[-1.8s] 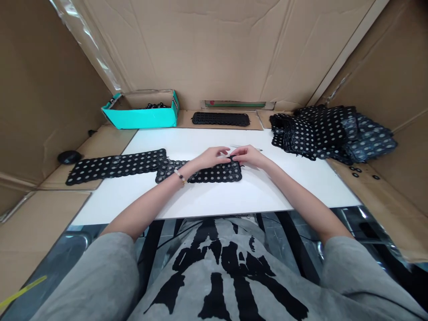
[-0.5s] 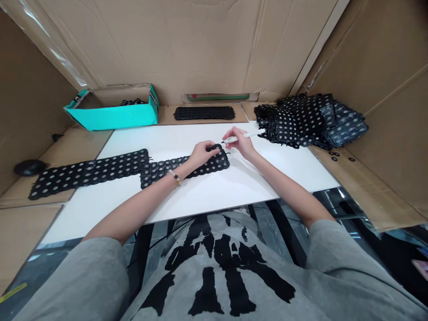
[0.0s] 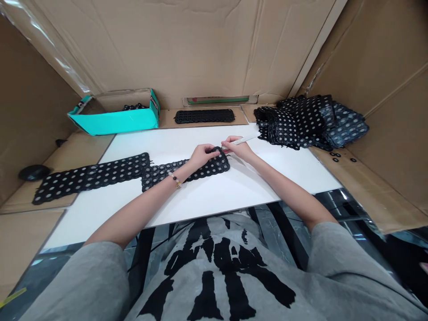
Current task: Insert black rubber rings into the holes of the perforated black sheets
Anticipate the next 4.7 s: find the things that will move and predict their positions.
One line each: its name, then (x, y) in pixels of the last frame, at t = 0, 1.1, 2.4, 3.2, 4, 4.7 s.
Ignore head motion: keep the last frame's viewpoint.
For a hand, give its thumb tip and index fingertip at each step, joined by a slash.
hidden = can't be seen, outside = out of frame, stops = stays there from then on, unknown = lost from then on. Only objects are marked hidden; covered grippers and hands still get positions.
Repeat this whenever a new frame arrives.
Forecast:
white pen-shaped tool: (241, 140) (240, 139) (241, 138) (233, 145) (236, 142) (239, 139)

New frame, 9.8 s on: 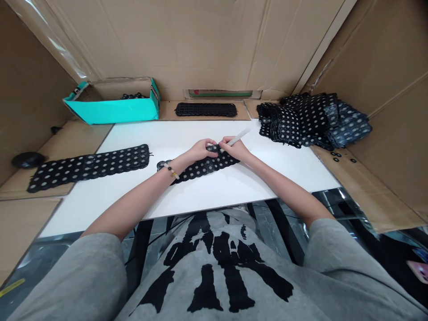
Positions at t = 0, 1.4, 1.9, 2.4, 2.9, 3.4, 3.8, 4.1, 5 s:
perforated black sheet: (200, 163) (203, 164) (202, 164) (203, 164) (204, 163) stops

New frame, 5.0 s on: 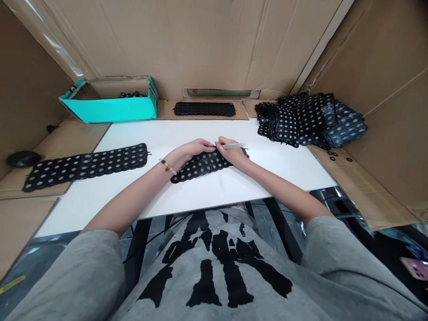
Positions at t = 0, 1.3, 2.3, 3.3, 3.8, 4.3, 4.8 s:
perforated black sheet: (206, 162) (211, 160) (213, 160) (213, 160) (218, 159) stops
white pen-shaped tool: (230, 146) (235, 137) (234, 139) (231, 144) (237, 138) (232, 142) (230, 142)
left hand: (217, 151)/(214, 153) (216, 152)/(212, 152) (218, 157)/(214, 151) (216, 156)/(217, 144) (216, 153)/(212, 153) stops

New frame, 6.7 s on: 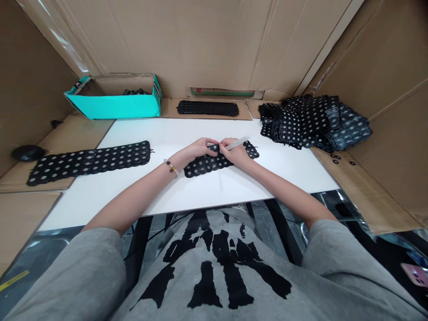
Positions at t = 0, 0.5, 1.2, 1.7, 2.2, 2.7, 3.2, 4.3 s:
perforated black sheet: (221, 158) (219, 157) (220, 158) (224, 158) (224, 158) (224, 158) (225, 158) (229, 158)
left hand: (219, 156)/(220, 148) (218, 155)/(219, 146) (219, 155)/(218, 145) (217, 152)/(215, 152) (216, 153)/(211, 154) (217, 158)/(214, 154) (216, 157)/(218, 147) (216, 153)/(211, 154)

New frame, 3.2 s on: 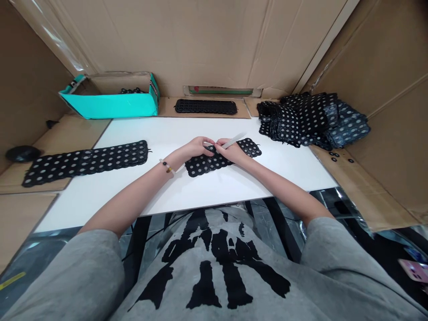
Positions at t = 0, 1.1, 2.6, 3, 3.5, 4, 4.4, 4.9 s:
white pen-shaped tool: (230, 143) (232, 140) (239, 136) (238, 137) (232, 141) stops
left hand: (214, 155)/(216, 146) (214, 152)/(209, 153) (215, 153)/(218, 150) (214, 152)/(216, 149) (213, 151)/(211, 152) unknown
right hand: (215, 145)/(222, 151) (216, 140)/(223, 148) (221, 130)/(223, 143) (220, 133)/(222, 144) (215, 138)/(222, 147) (213, 142)/(221, 149) stops

